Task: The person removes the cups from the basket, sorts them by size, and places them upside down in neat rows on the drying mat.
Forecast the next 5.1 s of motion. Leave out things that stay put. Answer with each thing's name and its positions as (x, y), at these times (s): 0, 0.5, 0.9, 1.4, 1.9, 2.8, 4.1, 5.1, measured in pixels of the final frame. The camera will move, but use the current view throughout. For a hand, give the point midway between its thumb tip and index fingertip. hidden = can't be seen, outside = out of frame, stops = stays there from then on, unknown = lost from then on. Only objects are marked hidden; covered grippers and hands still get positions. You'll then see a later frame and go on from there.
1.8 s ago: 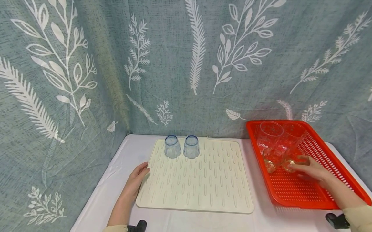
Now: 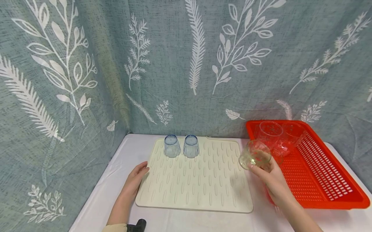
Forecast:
small green glass: (255, 157) (227, 168) (217, 172) (214, 176) (213, 175) (210, 181) (206, 168) (213, 153)
left hand: (142, 163) (142, 163) (142, 163) (148, 162) (177, 162) (198, 173) (188, 163) (141, 165)
right hand: (243, 155) (217, 166) (208, 171) (206, 175) (205, 175) (201, 180) (203, 167) (210, 151)

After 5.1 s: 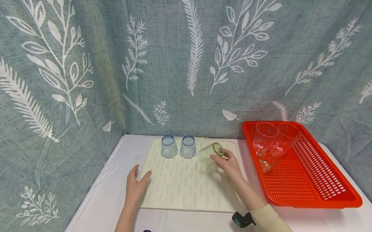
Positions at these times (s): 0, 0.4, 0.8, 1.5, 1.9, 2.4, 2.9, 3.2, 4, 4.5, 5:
right hand: (207, 151) (206, 146) (201, 143) (200, 143) (201, 143) (211, 141) (227, 140) (243, 141) (268, 151) (265, 157) (259, 158)

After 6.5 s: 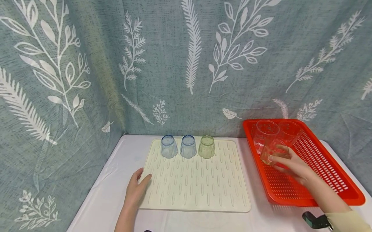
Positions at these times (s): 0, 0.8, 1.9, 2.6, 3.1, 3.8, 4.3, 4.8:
small green glass: (274, 153) (259, 148) (217, 170) (211, 171) (207, 174) (205, 175) (203, 171) (202, 169)
left hand: (140, 169) (140, 169) (144, 167) (182, 164) (191, 167) (190, 166) (185, 164) (184, 165)
right hand: (263, 150) (247, 146) (208, 169) (202, 169) (196, 173) (196, 171) (201, 167) (199, 168)

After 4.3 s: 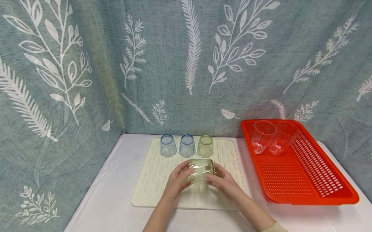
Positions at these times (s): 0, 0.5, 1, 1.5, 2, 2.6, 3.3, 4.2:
small green glass: (202, 170) (200, 168) (207, 165) (221, 154) (226, 150) (224, 147) stops
left hand: (184, 163) (183, 163) (166, 161) (139, 166) (137, 168) stops
right hand: (199, 165) (198, 166) (205, 162) (218, 151) (221, 146) (218, 142) (217, 142) (223, 146)

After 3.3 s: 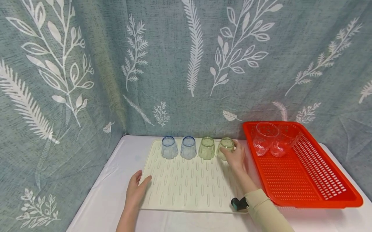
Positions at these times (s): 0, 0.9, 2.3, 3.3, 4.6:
right hand: (218, 144) (224, 148) (286, 127) (275, 140) (278, 138)

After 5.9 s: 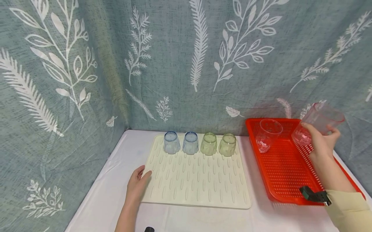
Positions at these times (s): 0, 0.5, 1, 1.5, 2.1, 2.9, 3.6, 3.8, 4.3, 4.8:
tall clear pink cup: (317, 124) (298, 125) (260, 137) (235, 156) (222, 170) (213, 169) (204, 176) (206, 177) (207, 176) (204, 173)
right hand: (302, 123) (286, 124) (249, 134) (225, 155) (215, 168) (207, 169) (200, 175) (200, 176) (202, 171) (209, 163)

